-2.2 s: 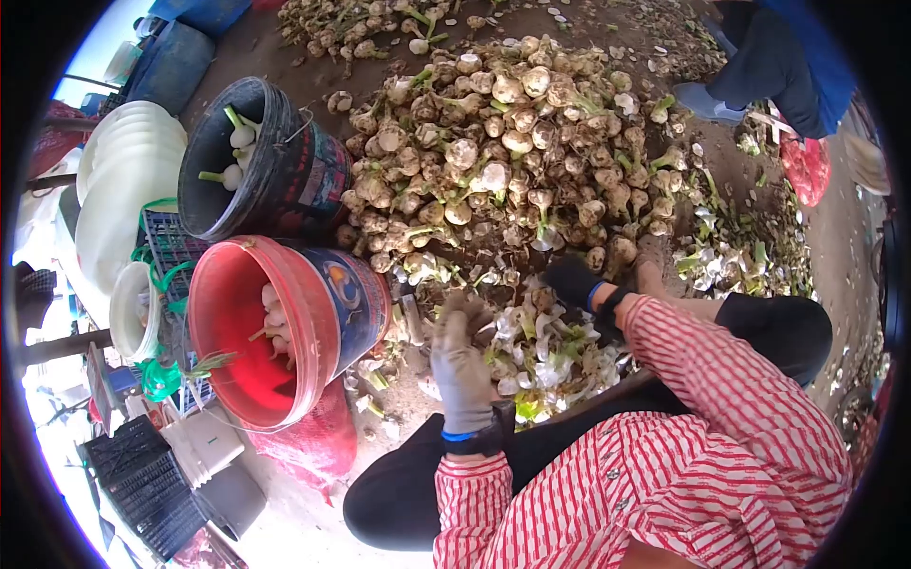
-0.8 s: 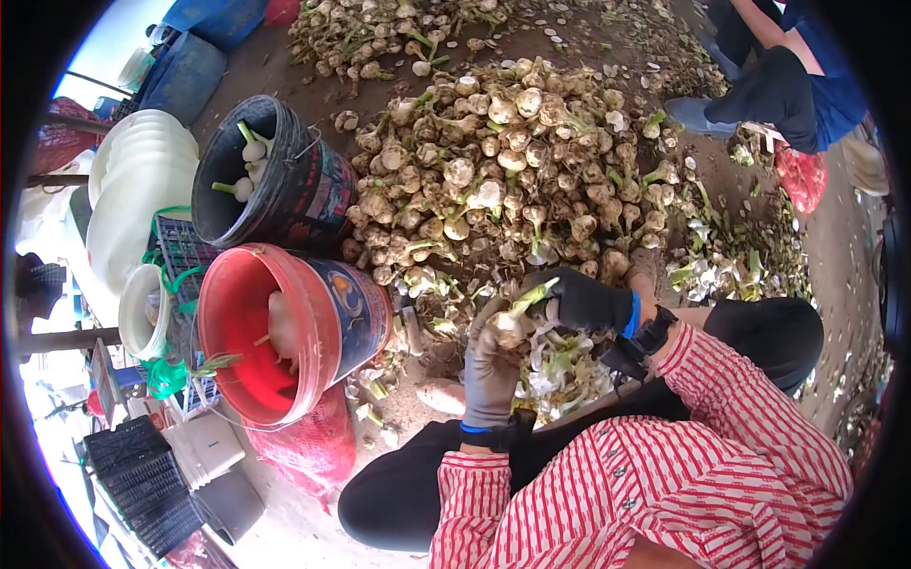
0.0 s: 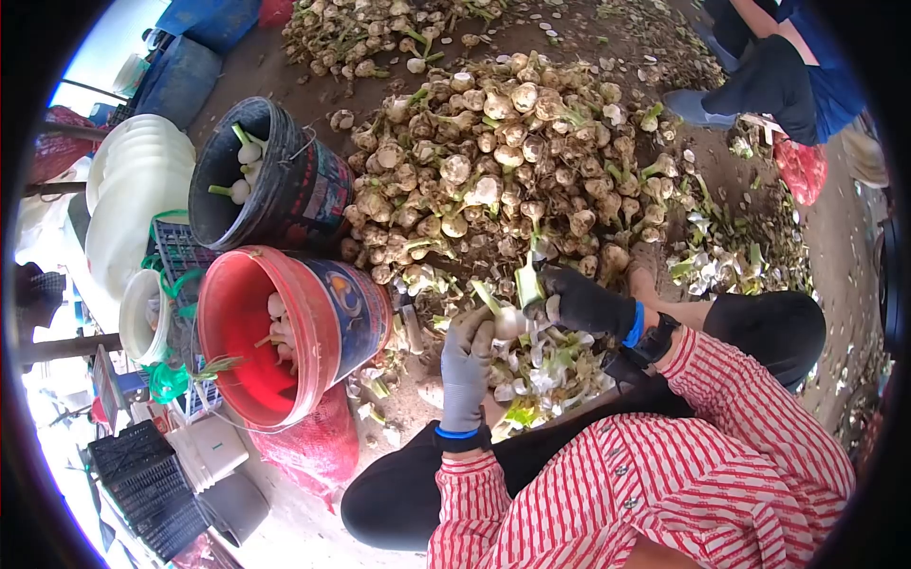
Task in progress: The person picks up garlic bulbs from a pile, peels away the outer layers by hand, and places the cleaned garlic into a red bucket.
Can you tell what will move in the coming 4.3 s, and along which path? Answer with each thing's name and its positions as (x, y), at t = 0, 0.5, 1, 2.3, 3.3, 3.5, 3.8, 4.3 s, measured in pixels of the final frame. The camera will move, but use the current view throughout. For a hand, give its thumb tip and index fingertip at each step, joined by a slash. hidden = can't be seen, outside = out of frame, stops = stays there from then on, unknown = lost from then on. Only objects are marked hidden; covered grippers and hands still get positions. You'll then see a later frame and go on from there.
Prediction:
small garlic bulb with green stem: (505, 321) (471, 334) (300, 351) hidden hidden hidden hidden hidden
large garlic bulb with green stem: (613, 259) (613, 259) (613, 259) (565, 276) (534, 333) (528, 325) (517, 307) (528, 330)
left hand: (492, 325)/(488, 314) (481, 331)/(481, 315) (330, 358)/(343, 331) (560, 304)/(524, 280) (539, 360)/(529, 299) (499, 342)/(513, 302) (486, 328)/(507, 297) (539, 358)/(511, 294)
right hand: (537, 307)/(526, 300) (549, 350)/(532, 356) (581, 336)/(580, 330) (584, 283)/(568, 264) (575, 301)/(563, 298) (559, 302)/(550, 289) (550, 295)/(542, 269) (593, 334)/(572, 328)

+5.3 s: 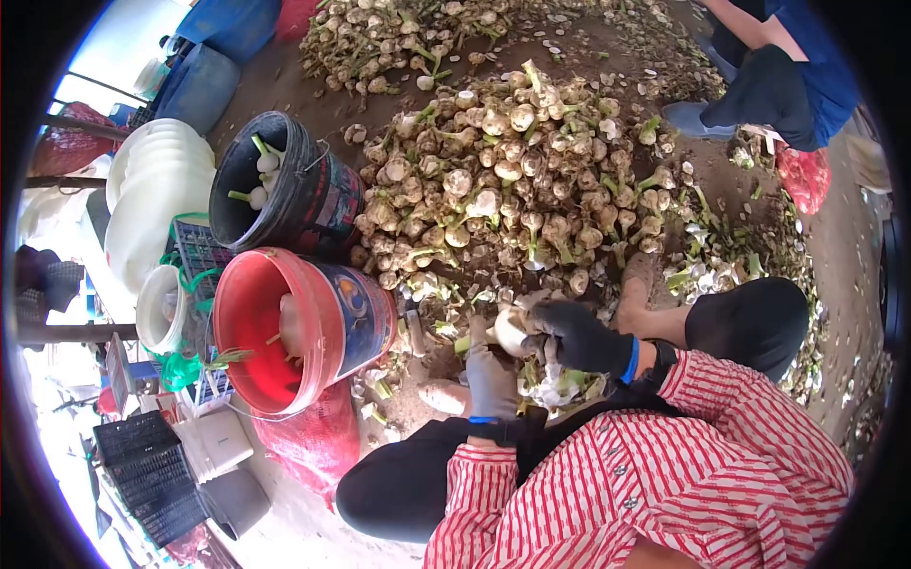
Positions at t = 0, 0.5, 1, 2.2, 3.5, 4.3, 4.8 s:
large garlic bulb with green stem: (512, 330) (473, 350) (214, 155) hidden hidden hidden hidden
garlic bulb with green stem: hidden hidden hidden (527, 317) (509, 312) (469, 318) (249, 156)
left hand: (474, 323)/(501, 318) (474, 338)/(483, 331) (383, 278)/(400, 261) (543, 334)/(512, 296) (508, 317)/(512, 292) (456, 320)/(469, 308) (428, 273)/(447, 259)
right hand: (527, 341)/(532, 324) (567, 368)/(554, 346) (594, 248)/(582, 230) (546, 305)/(544, 297) (559, 291)/(547, 280) (565, 375)/(536, 359) (561, 238)/(547, 222)

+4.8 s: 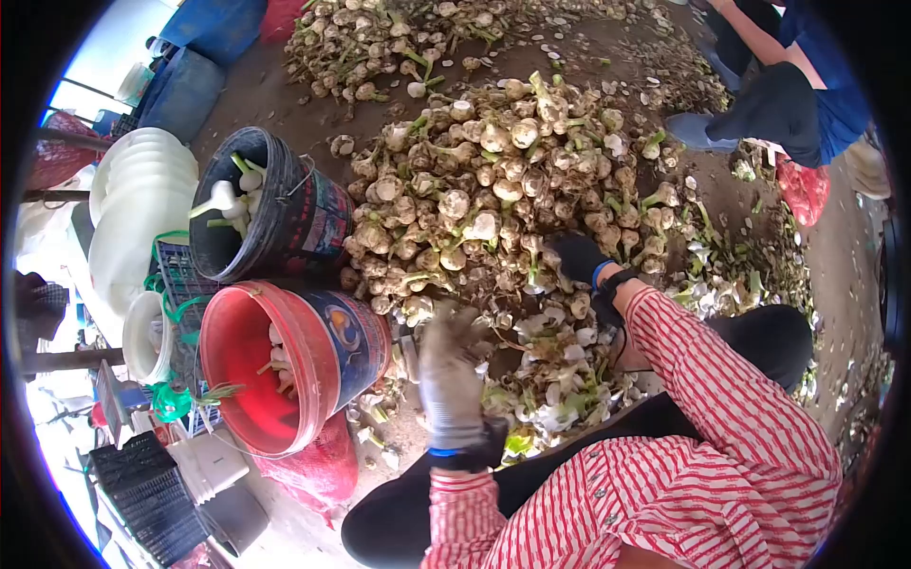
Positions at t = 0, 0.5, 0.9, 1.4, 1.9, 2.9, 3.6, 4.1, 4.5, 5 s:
large garlic bulb with green stem: hidden (516, 327) (526, 355) (518, 368) (500, 351) (536, 377) (506, 373) (495, 371) stops
left hand: (430, 326)/(450, 305) (545, 344)/(496, 308) (550, 371)/(509, 330) (479, 370)/(513, 347) (496, 369)/(496, 336) (553, 406)/(518, 333) (477, 356)/(494, 338) (475, 358)/(477, 352) (477, 361)/(482, 357) (474, 365)/(474, 361)
right hand: (563, 262)/(548, 244) (530, 320)/(520, 296) (536, 337)/(527, 327) (550, 352)/(531, 336) (543, 338)/(533, 315) (552, 325)/(537, 315) (552, 392)/(534, 385) (519, 377)/(508, 323) (527, 363)/(505, 334) (535, 359)/(518, 341)

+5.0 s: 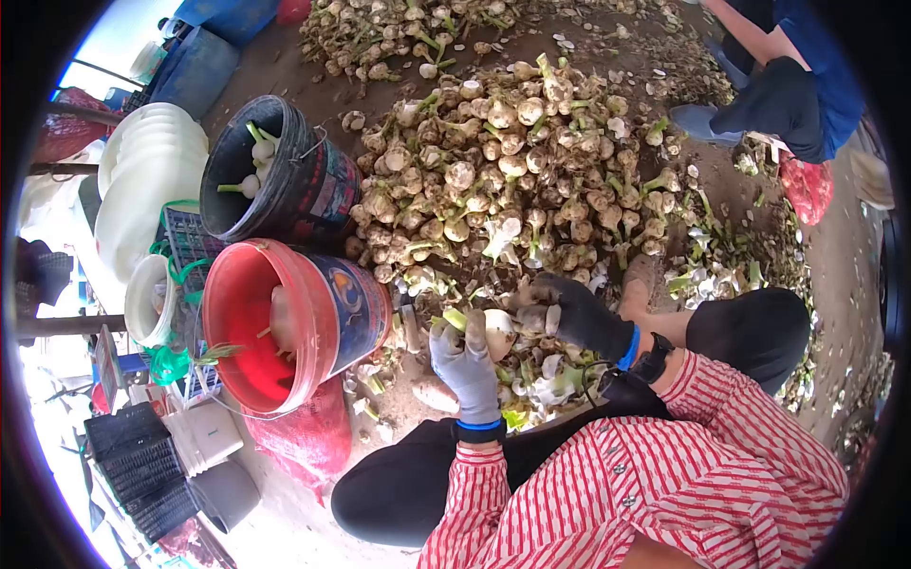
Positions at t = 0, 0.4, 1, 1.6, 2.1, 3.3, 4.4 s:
large garlic bulb with green stem: (494, 333) (460, 327) (467, 325) (470, 334) (371, 279) hidden hidden
left hand: (473, 318)/(472, 317) (419, 313)/(446, 310) (452, 307)/(446, 311) (446, 314)/(458, 313) (338, 291)/(358, 270) (510, 335)/(475, 302) (444, 331)/(482, 311)
right hand: (533, 317)/(517, 299) (511, 322)/(500, 296) (500, 295)/(488, 276) (492, 332)/(481, 320) (527, 337)/(499, 326) (495, 306)/(492, 300) (504, 310)/(514, 309)

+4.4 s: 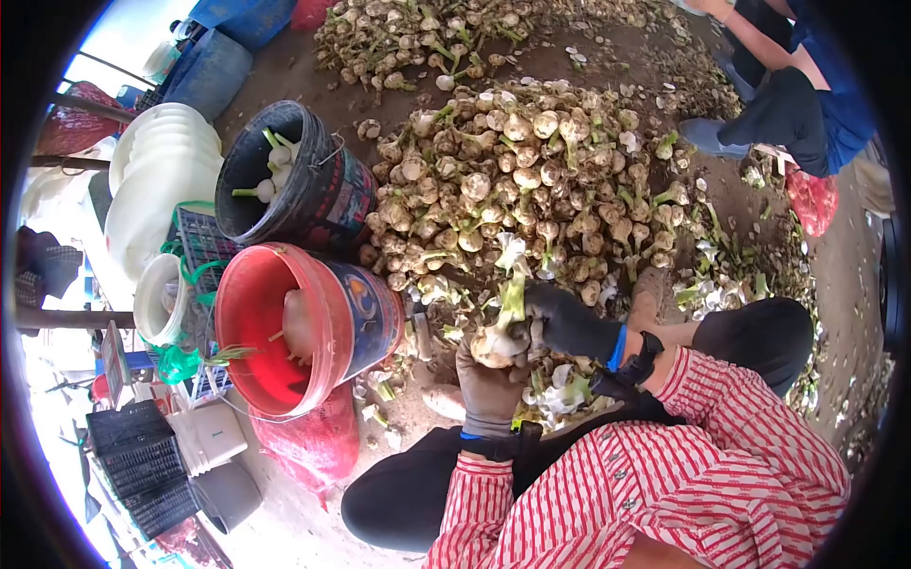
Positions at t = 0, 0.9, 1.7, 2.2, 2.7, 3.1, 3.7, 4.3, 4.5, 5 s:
garlic bulb with long stem: (497, 343) (488, 334) (498, 336) (504, 342) (494, 341) (484, 325) (481, 341) (428, 340) (260, 309) hidden
left hand: (461, 339)/(498, 319) (498, 344)/(487, 327) (510, 356)/(489, 317) (520, 354)/(493, 315) (497, 360)/(485, 321) (490, 342)/(498, 325) (471, 336)/(475, 318) (408, 341)/(419, 326) (342, 347)/(354, 316) (511, 309)/(502, 297)
right hand: (520, 319)/(530, 317) (535, 317)/(518, 289) (526, 303)/(516, 294) (525, 327)/(509, 308) (530, 280)/(524, 280) (520, 341)/(522, 332) (534, 331)/(509, 306) (537, 343)/(523, 324) (577, 262)/(576, 250) (573, 256)/(562, 233)

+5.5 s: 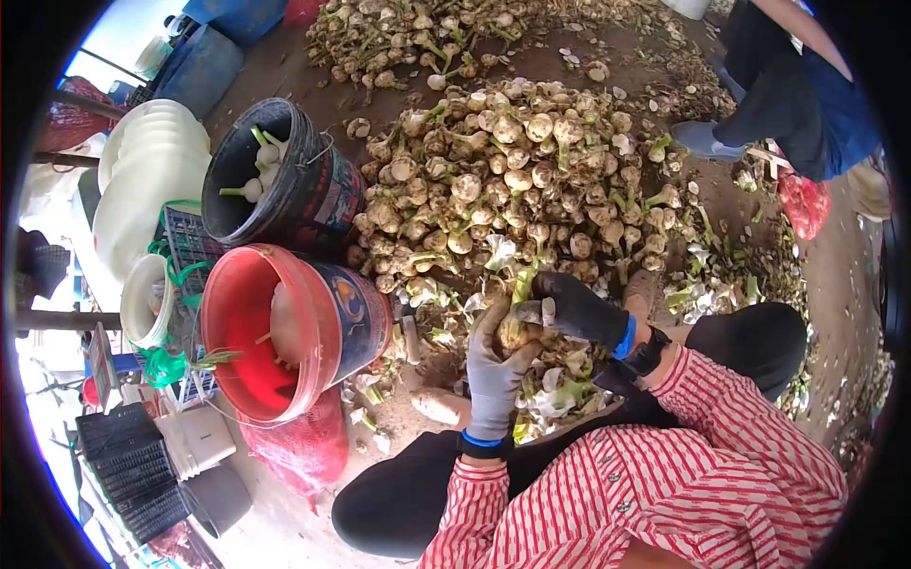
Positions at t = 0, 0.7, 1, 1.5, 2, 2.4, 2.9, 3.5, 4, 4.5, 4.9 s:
garlic bulb with green stem: (518, 326) (520, 330) (515, 331) (508, 332) (503, 326) (515, 343) (515, 330) (510, 342) (510, 314) (469, 350) (483, 356)
left hand: (535, 343)/(503, 303) (536, 348)/(509, 305) (536, 347)/(502, 306) (479, 335)/(495, 310) (498, 333)/(489, 312) (534, 357)/(504, 312) (534, 351)/(494, 305) (532, 354)/(500, 314) (514, 345)/(498, 312) (478, 349)/(488, 343) (489, 353)/(478, 333)
right hand: (524, 313)/(528, 300) (523, 314)/(526, 314) (541, 316)/(530, 309) (538, 317)/(521, 290) (541, 315)/(530, 298) (549, 300)/(542, 298) (544, 309)/(533, 273) (533, 328)/(524, 310) (531, 313)/(526, 299) (590, 327)/(552, 342) (505, 358)/(482, 340)

